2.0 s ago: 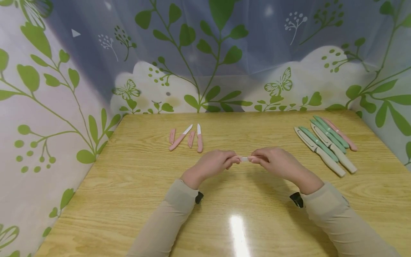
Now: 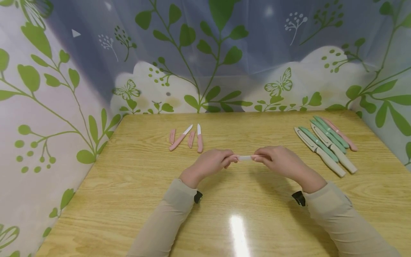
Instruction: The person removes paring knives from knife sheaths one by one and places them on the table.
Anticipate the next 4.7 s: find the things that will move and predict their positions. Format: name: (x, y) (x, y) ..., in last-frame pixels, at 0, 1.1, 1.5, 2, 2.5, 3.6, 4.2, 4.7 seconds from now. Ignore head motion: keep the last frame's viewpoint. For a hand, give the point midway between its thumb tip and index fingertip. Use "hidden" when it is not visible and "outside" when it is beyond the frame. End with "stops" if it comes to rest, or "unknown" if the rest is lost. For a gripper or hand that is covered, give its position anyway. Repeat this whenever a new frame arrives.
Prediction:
pink paring knife with white blade: (252, 158) (253, 157) (254, 157) (255, 157) (256, 157) (257, 157) (263, 153) (260, 142)
pink knife sheath: (234, 158) (233, 158) (232, 157) (232, 157) (232, 157) (231, 157) (227, 153) (219, 142)
left hand: (235, 160) (234, 159) (234, 159) (234, 159) (233, 159) (233, 159) (227, 155) (219, 142)
right hand: (252, 158) (253, 158) (254, 158) (255, 158) (255, 158) (256, 157) (260, 153) (257, 143)

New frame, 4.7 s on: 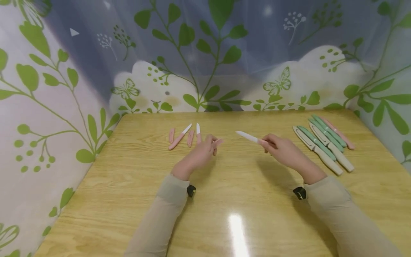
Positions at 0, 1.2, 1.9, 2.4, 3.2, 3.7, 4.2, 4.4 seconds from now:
pink paring knife with white blade: (258, 141) (220, 136) stops
cream-handled steel knife: (320, 153) (320, 153) (320, 153) (320, 153) (320, 153) (311, 148) (302, 142) (286, 141)
cream knife sheath: (304, 138) (304, 138) (304, 138) (304, 138) (304, 138) (296, 135) (287, 132) (269, 134)
left hand: (218, 141) (210, 141) (209, 141) (209, 142) (209, 140) (209, 139) (209, 126) (212, 119)
right hand: (256, 142) (218, 138) (227, 130) (270, 128) (306, 155) unknown

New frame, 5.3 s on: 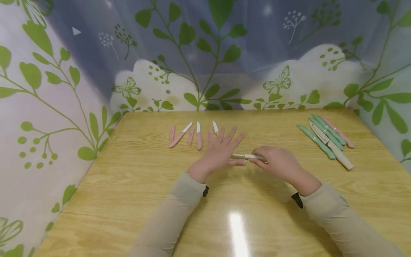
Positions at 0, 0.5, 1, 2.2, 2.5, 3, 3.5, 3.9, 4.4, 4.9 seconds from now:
left hand: (243, 147) (246, 154) (240, 161) (238, 161) (238, 161) (237, 161) stops

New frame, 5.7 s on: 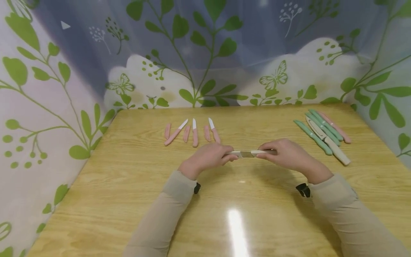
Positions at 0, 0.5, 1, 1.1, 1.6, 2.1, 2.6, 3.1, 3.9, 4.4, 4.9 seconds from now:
cream-handled steel knife: (252, 153) (252, 153) (253, 154) (254, 153) (255, 153) (256, 152) (257, 152) (258, 151) (261, 150) (263, 149) (266, 148)
right hand: (254, 154) (254, 155) (254, 156) (255, 155) (255, 155) (257, 154) (259, 153) (260, 153) (262, 151) (264, 151) (267, 149)

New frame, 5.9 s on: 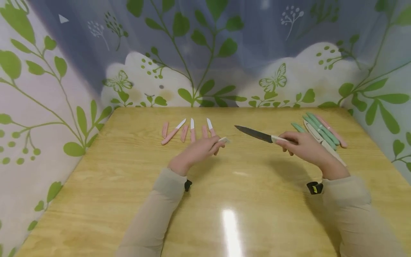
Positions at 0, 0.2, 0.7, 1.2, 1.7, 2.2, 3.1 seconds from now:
cream-handled steel knife: (272, 139) (269, 133) (249, 125) (239, 131) stops
cream knife sheath: (222, 141) (222, 135) (225, 118) (223, 133) (223, 137) stops
left hand: (222, 145) (222, 138) (227, 116) (222, 129) (222, 131) (221, 129) (221, 127)
right hand: (272, 142) (269, 136) (249, 127) (238, 133) (239, 134) (239, 135) (272, 128)

